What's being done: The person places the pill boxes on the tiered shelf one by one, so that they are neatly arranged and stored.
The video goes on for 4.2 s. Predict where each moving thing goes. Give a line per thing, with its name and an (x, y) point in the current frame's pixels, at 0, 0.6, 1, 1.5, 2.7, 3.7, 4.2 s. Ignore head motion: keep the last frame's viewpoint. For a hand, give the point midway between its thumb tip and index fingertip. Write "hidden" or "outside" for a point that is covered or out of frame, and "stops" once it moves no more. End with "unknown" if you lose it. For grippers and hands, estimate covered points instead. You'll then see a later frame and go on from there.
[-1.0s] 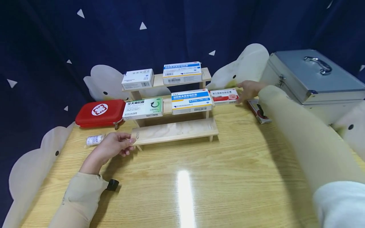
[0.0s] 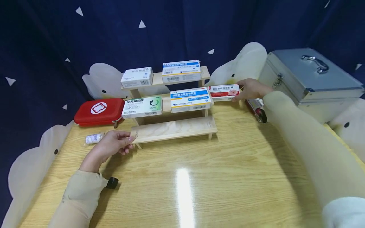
red and white pill box: (224, 92) (241, 91) (247, 104) (227, 125) (156, 134) (153, 131) (154, 131)
right hand: (235, 93) (253, 97) (262, 108) (244, 127) (173, 133) (170, 129) (170, 128)

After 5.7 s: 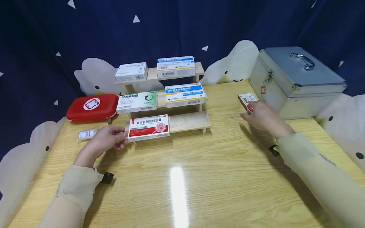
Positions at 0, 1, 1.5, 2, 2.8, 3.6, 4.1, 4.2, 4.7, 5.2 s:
white pill box with magenta swirl: (250, 103) (247, 104) (241, 107) (240, 111) (224, 115) (199, 124) (193, 121) stops
right hand: (245, 109) (251, 112) (250, 117) (252, 116) (238, 118) (213, 124) (206, 121) stops

